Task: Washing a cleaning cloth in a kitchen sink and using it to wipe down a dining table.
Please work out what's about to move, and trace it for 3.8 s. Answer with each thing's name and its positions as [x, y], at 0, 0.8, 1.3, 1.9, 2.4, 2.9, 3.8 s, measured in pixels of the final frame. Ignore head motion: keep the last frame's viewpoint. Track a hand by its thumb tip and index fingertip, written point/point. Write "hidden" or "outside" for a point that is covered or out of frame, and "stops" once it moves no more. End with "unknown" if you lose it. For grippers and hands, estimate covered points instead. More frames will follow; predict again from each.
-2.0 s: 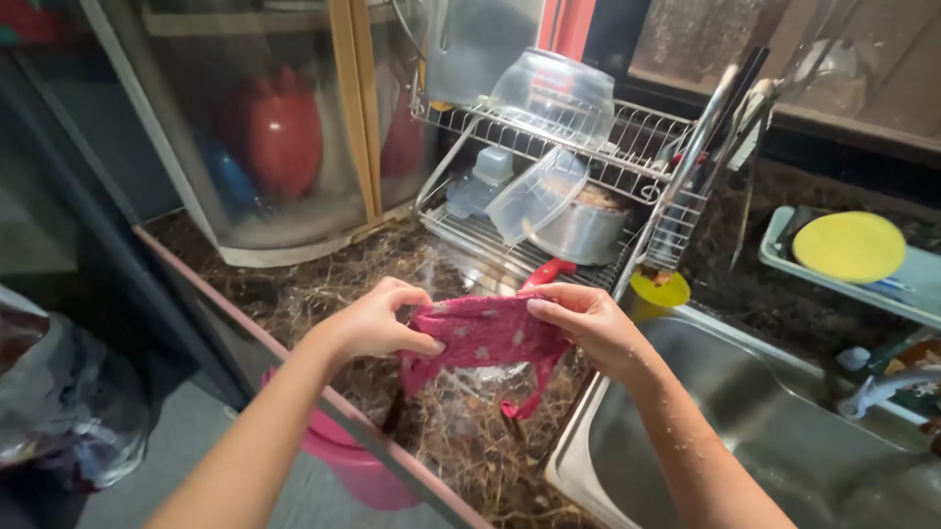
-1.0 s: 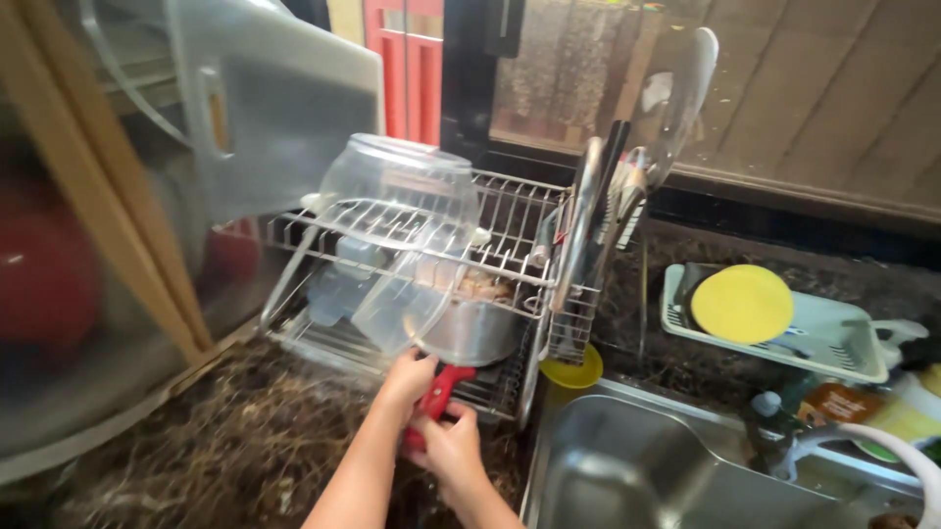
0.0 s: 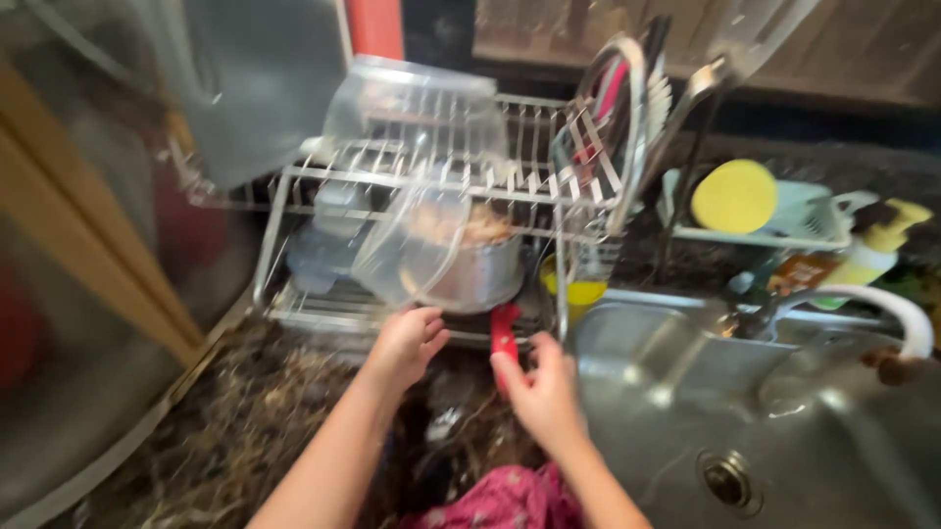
pink dotted cleaning cloth: [500, 504] [157, 414] [576, 411] outside outside outside outside
red-handled knife: [504, 341] [611, 327] stops
right hand: [502, 363]/[532, 345] [174, 423]/[143, 400] [555, 424]/[581, 381] outside outside outside outside

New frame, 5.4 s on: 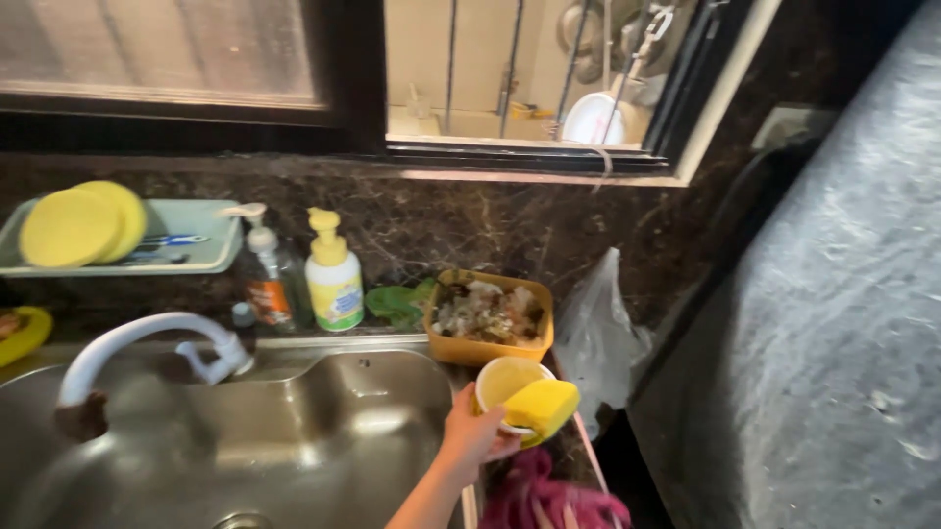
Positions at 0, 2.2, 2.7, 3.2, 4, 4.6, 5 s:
pink dotted cleaning cloth: [544, 497] hidden outside outside outside outside outside
round tub with yellow sponge: [522, 400] hidden hidden hidden [478, 480] stops
white curved faucet: [140, 332] [140, 332] [140, 332] [140, 332] [79, 472] [156, 445] [83, 468]

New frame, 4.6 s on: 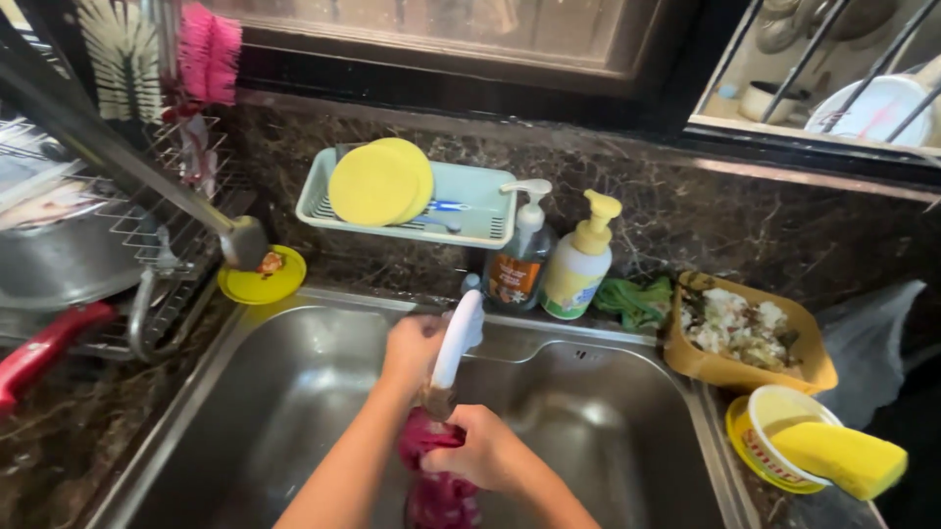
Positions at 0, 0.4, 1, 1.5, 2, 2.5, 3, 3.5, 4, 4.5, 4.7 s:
pink dotted cleaning cloth: [437, 473] [435, 476] [471, 431] [429, 434] [431, 460] [443, 432] [446, 434] [467, 454] [456, 453] [437, 499] [429, 491]
left hand: [449, 328]/[444, 327] [451, 392]/[468, 374] [465, 444]/[459, 405] [441, 471]/[435, 404] [453, 501]/[449, 488] [464, 456]/[454, 454] [468, 463]/[452, 469] [484, 508]/[471, 494] [466, 489]/[458, 490] [475, 526]/[463, 522] outside
right hand: [428, 458]/[435, 448] [433, 434]/[456, 435] [517, 435]/[505, 429] [449, 396]/[434, 391] [444, 391]/[436, 414] [441, 332]/[430, 313] [461, 380]/[467, 354] [478, 384]/[467, 416] [447, 388]/[455, 413] [425, 397]/[422, 438] [412, 395]/[416, 437]

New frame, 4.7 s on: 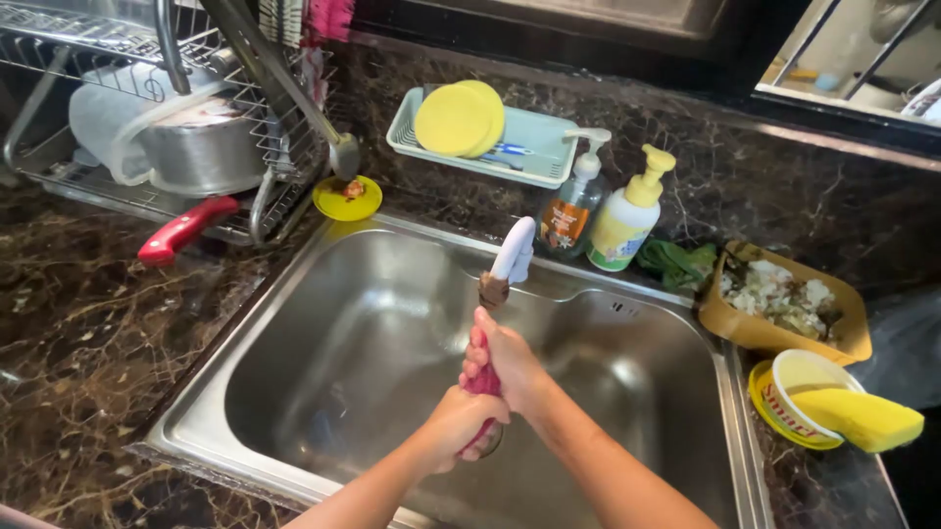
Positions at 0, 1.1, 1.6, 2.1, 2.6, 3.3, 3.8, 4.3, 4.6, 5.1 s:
pink dotted cleaning cloth: [482, 382] [169, 390] hidden hidden hidden hidden hidden hidden hidden hidden
left hand: [506, 416]/[492, 412] [160, 448]/[93, 406] unknown
right hand: [479, 309]/[478, 342] [172, 351]/[157, 397] unknown

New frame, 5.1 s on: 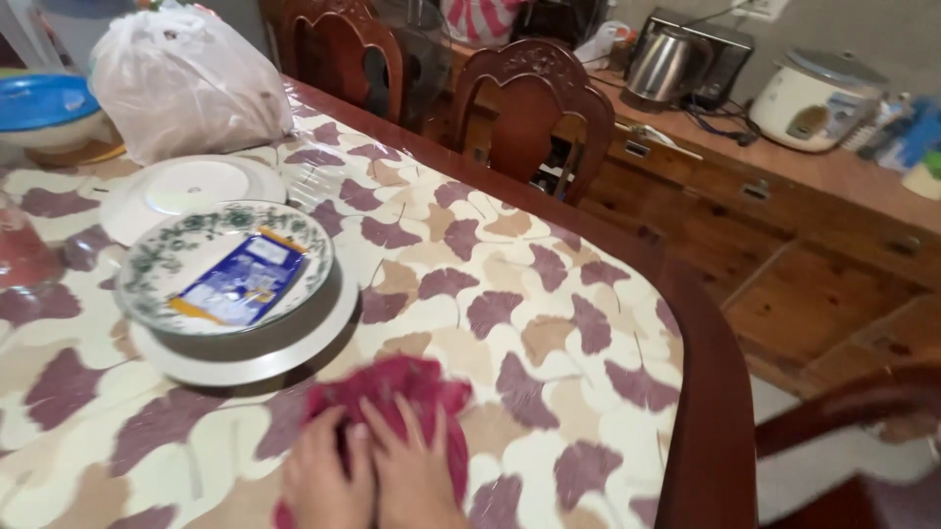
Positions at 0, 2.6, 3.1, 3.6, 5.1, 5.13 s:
pink dotted cleaning cloth: [385, 426] hidden [430, 512] [101, 466] [64, 283] [74, 279]
left hand: [360, 436]/[342, 416] outside outside outside/[78, 525] outside outside

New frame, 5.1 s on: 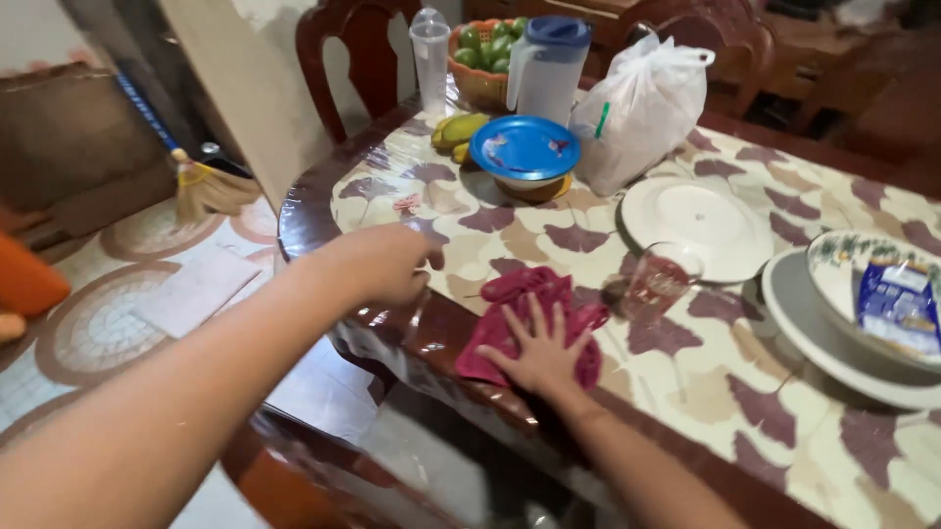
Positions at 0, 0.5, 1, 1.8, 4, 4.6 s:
pink dotted cleaning cloth: [532, 323] [557, 310] [423, 293] [437, 214] [551, 440] [751, 490]
left hand: [418, 283]/[434, 269] [330, 267]/[345, 256] [403, 237]/[414, 222] [373, 191]/[378, 186] unknown
right hand: [479, 357]/[505, 307] [506, 303]/[554, 283] [385, 311]/[405, 277] [417, 222]/[430, 201] [559, 474]/[594, 468] [726, 420]/[799, 482]

